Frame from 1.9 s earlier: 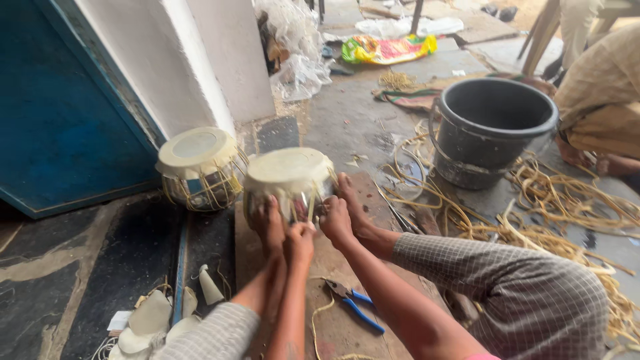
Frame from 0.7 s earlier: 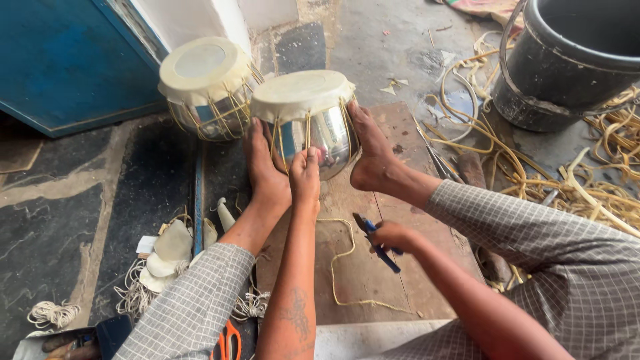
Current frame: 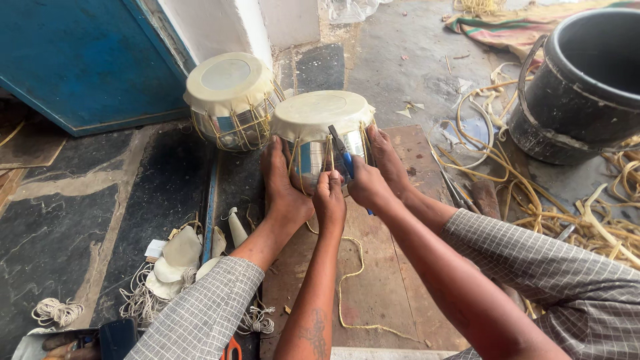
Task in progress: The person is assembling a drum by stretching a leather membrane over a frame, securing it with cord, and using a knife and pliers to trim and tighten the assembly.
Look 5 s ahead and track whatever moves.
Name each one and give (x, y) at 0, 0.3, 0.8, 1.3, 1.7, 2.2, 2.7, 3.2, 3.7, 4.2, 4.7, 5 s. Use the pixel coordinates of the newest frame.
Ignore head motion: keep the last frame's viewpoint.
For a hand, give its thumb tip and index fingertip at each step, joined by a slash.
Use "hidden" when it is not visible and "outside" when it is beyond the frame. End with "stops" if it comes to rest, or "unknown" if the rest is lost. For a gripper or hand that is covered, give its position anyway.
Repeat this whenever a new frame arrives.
metal drum with leather head: (324, 138) (323, 141) (329, 138) (326, 141) (325, 143) (323, 144) (325, 146) (326, 152) (315, 148) (312, 152) (321, 155) (336, 153)
blue-handled pliers: (347, 162) (346, 167) (343, 146) (361, 192) (388, 259) (388, 259) (388, 259) (388, 259) (388, 259) (388, 259) (383, 254) (393, 266)
yellow lacing cord: (350, 274) (351, 275) (351, 272) (349, 270) (350, 272) (352, 272) (356, 277) (364, 282) (358, 277) (348, 282) (354, 280) (358, 284)
left hand: (325, 179)/(273, 141) (331, 188)/(272, 145) (319, 171)/(276, 123) (331, 179)/(280, 122) (326, 176)/(280, 133) (325, 185)/(274, 138) (319, 176)/(274, 134) (339, 192)/(304, 175) (330, 166)/(336, 166) (330, 175)/(337, 175) (303, 175)/(275, 156) (333, 183)/(286, 141)
right hand: (350, 176)/(353, 159) (342, 178)/(348, 154) (339, 162)/(339, 167) (370, 204)/(372, 196) (371, 234)/(371, 233) (352, 166)/(355, 164) (358, 238)/(356, 230) (349, 174)/(358, 161) (381, 235)/(370, 208) (383, 219)/(383, 188) (394, 277)/(394, 246) (396, 279)/(393, 273)

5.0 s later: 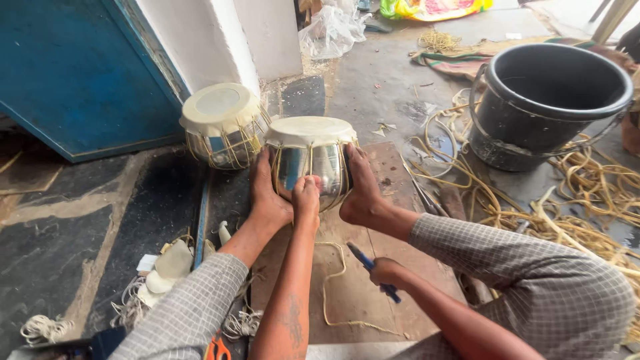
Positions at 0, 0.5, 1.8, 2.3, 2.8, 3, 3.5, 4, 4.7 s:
metal drum with leather head: (311, 160) (302, 151) (296, 148) (292, 153) (299, 154) (300, 154) (299, 161) (303, 153) (293, 157)
blue-handled pliers: (370, 267) (331, 188) (311, 157) (353, 260) (353, 268) stops
yellow lacing cord: (334, 275) (328, 266) (324, 263) (323, 265) (324, 269) (327, 268) (327, 276) stops
left hand: (310, 186)/(267, 151) (310, 189)/(258, 150) (259, 141)/(275, 137) (294, 186)/(254, 147) (294, 185)/(257, 152) (291, 184)/(259, 152) (254, 165)/(264, 159) (304, 160)/(279, 148) (310, 190)/(306, 198)
right hand: (375, 281)/(373, 277) (332, 212)/(332, 184) (321, 176)/(319, 179) (362, 279)/(363, 259) (334, 178)/(345, 167) (329, 175)/(336, 172) (332, 248)/(332, 238) (335, 248)/(334, 236) (320, 179)/(325, 168)

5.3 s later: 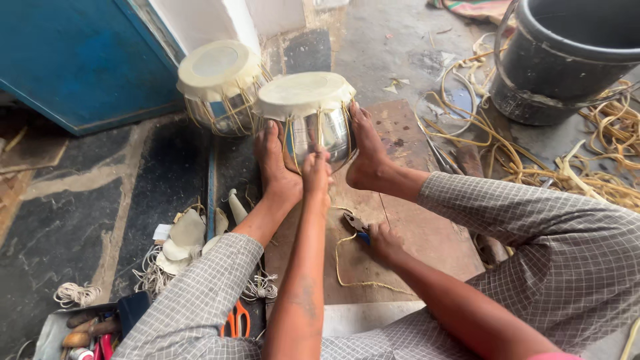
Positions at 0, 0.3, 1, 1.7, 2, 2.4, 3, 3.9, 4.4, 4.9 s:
blue-handled pliers: (362, 231) (369, 233) (338, 137) (329, 116) (331, 117) (381, 228) (392, 237) (392, 237) (392, 237) (391, 224)
left hand: (325, 157)/(273, 127) (264, 120)/(287, 120) (306, 151)/(265, 117) (293, 141)/(263, 98) (301, 134)/(261, 93) (305, 139)/(260, 99) (304, 133)/(266, 95) (311, 157)/(262, 119) (343, 165)/(340, 171) (323, 134)/(328, 141)
right hand: (361, 244)/(371, 230) (366, 240)/(368, 234) (348, 157)/(349, 139) (330, 126)/(329, 131) (336, 137)/(340, 135) (389, 243)/(388, 225) (329, 124)/(339, 123) (342, 194)/(338, 199) (342, 147)/(350, 137) (369, 221)/(382, 217)

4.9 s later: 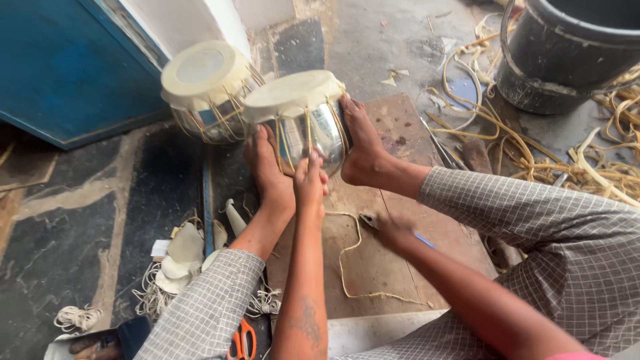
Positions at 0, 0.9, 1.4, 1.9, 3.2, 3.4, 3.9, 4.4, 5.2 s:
blue-handled pliers: (390, 230) (337, 165) (328, 144) (326, 123) (382, 237) stops
yellow lacing cord: (348, 249) (334, 253) (332, 255) (345, 247) (346, 250) (342, 247) (342, 248) (346, 254) (349, 259)
left hand: (313, 147)/(319, 153) (309, 171)/(255, 142) (305, 165)/(255, 136) (297, 146)/(259, 112) (308, 148)/(254, 113) (303, 147)/(251, 110) (298, 151)/(247, 115) (305, 160)/(250, 125) (313, 171)/(254, 134)
right hand: (368, 228)/(382, 223) (336, 180)/(338, 150) (327, 152)/(330, 137) (325, 133)/(330, 142) (350, 141)/(354, 140) (330, 129)/(343, 117) (335, 177)/(336, 187) (345, 205)/(344, 207) (333, 158)/(335, 154)

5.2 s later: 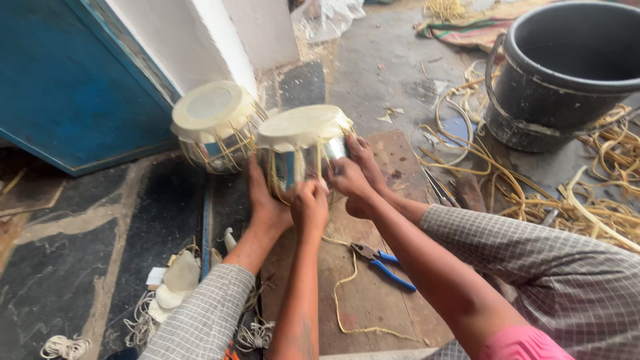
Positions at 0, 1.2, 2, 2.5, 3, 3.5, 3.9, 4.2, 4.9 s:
metal drum with leather head: (304, 150) (309, 155) (306, 155) (307, 153) (312, 144) (319, 140) (316, 150) (318, 145) (327, 146)
blue-handled pliers: (379, 262) (343, 199) (340, 159) (317, 157) (372, 247) (396, 260) stops
yellow lacing cord: (344, 280) (343, 284) (333, 274) (336, 270) (337, 267) (348, 267) (359, 257) (361, 259) (356, 276)
left hand: (309, 192)/(252, 156) (310, 185)/(265, 158) (303, 180)/(270, 144) (311, 169)/(270, 132) (318, 177)/(267, 130) (313, 155)/(289, 125) (302, 152)/(285, 135) (299, 147)/(282, 133) (282, 155)/(295, 154)
right hand: (329, 178)/(330, 175) (341, 212)/(341, 193) (346, 165)/(350, 150) (351, 132)/(336, 164) (378, 258)/(384, 240) (358, 150)/(358, 146) (341, 172)/(341, 173) (342, 204)/(337, 217) (346, 216)/(340, 210)

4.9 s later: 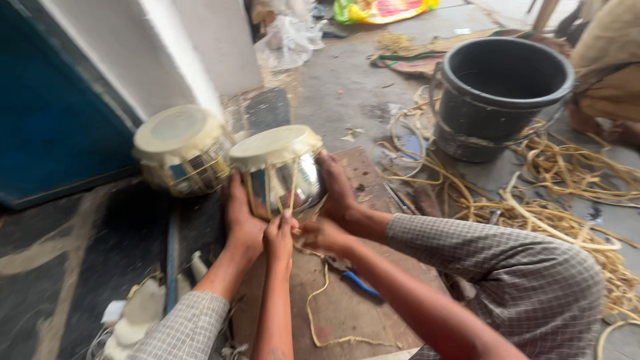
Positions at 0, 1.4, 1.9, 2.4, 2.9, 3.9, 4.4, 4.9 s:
metal drum with leather head: (280, 170) (264, 169) (261, 167) (255, 178) (253, 174) (258, 182) (258, 178) (260, 173)
blue-handled pliers: (358, 282) (358, 282) (336, 268) (331, 261) (287, 197) (277, 187) (332, 265) (340, 279)
yellow lacing cord: (317, 291) (318, 317) (299, 323) (290, 330) (291, 326) (297, 340) (300, 338) (297, 327)
left hand: (236, 179)/(250, 178) (260, 191)/(228, 168) (261, 198)/(220, 177) (268, 213)/(209, 187) (261, 211)/(208, 187) (241, 193)/(224, 173) (260, 204)/(212, 174) (267, 200)/(213, 168)
right hand: (304, 235)/(299, 231) (324, 282)/(321, 284) (340, 268)/(340, 258) (336, 271)/(332, 263) (308, 220)/(299, 195) (286, 203)/(286, 206) (341, 278)/(340, 257) (293, 225)/(295, 230)

